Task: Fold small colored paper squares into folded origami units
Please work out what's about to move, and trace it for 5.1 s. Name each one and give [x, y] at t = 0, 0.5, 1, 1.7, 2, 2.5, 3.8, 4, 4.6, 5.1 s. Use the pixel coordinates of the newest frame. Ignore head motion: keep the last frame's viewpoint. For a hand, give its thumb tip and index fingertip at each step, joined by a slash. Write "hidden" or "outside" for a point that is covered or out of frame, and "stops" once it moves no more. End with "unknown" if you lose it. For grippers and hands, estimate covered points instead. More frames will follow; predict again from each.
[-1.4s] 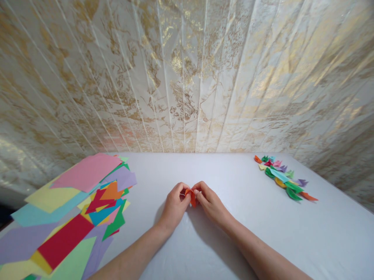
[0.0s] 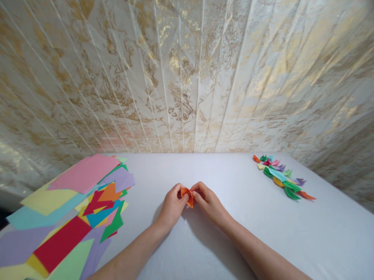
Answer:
left hand: [188, 195]/[188, 197] [189, 194]/[189, 197] [190, 193]/[190, 194] [190, 190]/[191, 193] [193, 190]/[191, 191] [194, 191]/[194, 191] [190, 190]/[191, 197] [190, 191]/[191, 194] [191, 190]/[190, 192] [189, 186]/[191, 191]

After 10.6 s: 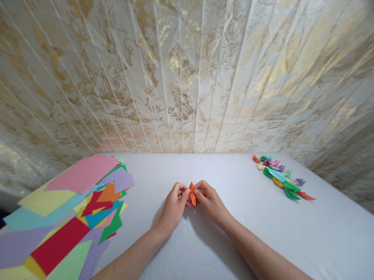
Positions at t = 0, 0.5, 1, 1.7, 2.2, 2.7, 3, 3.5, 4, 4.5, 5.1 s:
orange folded paper piece: [192, 194] [192, 195] [192, 196] [193, 197] [196, 203] [196, 198] [197, 196] [196, 196] [197, 194] [189, 190] [192, 194]
left hand: [191, 189]/[189, 193] [193, 191]/[188, 193] [192, 192]/[189, 194] [194, 194]/[188, 192] [196, 195]/[192, 192] [201, 199]/[195, 210] [202, 202]/[196, 209] [202, 202]/[197, 207] [200, 203]/[194, 209] [190, 192]/[186, 195] [191, 192]/[189, 193]
right hand: [193, 189]/[195, 193] [193, 189]/[196, 193] [193, 190]/[195, 195] [192, 188]/[196, 196] [192, 189]/[197, 196] [194, 187]/[199, 196] [197, 184]/[200, 195] [195, 186]/[200, 199] [198, 182]/[200, 197] [196, 187]/[198, 194] [194, 191]/[192, 192]

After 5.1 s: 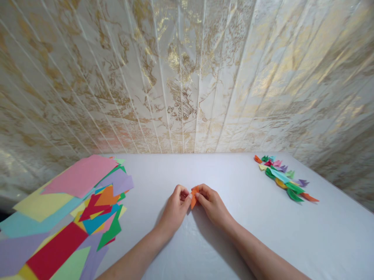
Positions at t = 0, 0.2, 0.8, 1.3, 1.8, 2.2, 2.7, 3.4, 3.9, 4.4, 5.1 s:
orange folded paper piece: [193, 198] [193, 199] [192, 195] [192, 191] [190, 190] [191, 191] [192, 194] [190, 194] [193, 196] [189, 198] [189, 197]
left hand: [192, 196]/[190, 197] [192, 194]/[191, 199] [189, 194]/[187, 195] [190, 196]/[192, 195] [190, 194]/[191, 198] [190, 197]/[193, 196] [187, 196]/[192, 193] [185, 193]/[190, 189] [187, 194]/[193, 192] [191, 199]/[190, 196] [190, 194]/[188, 200]
right hand: [196, 194]/[193, 195] [195, 194]/[192, 187] [196, 192]/[195, 198] [194, 198]/[194, 195] [193, 197]/[192, 193] [194, 199]/[192, 194] [199, 196]/[191, 190] [197, 202]/[188, 187] [196, 200]/[192, 190] [196, 201]/[193, 199] [194, 194]/[192, 198]

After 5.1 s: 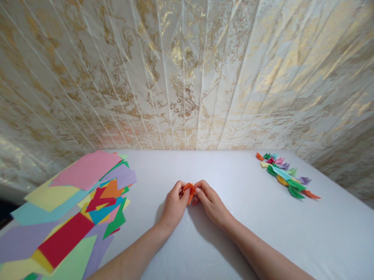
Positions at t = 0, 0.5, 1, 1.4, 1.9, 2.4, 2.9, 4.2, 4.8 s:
orange folded paper piece: [191, 191] [191, 193] [191, 195] [191, 195] [193, 198] [193, 200] [192, 199] [192, 196] [195, 191]

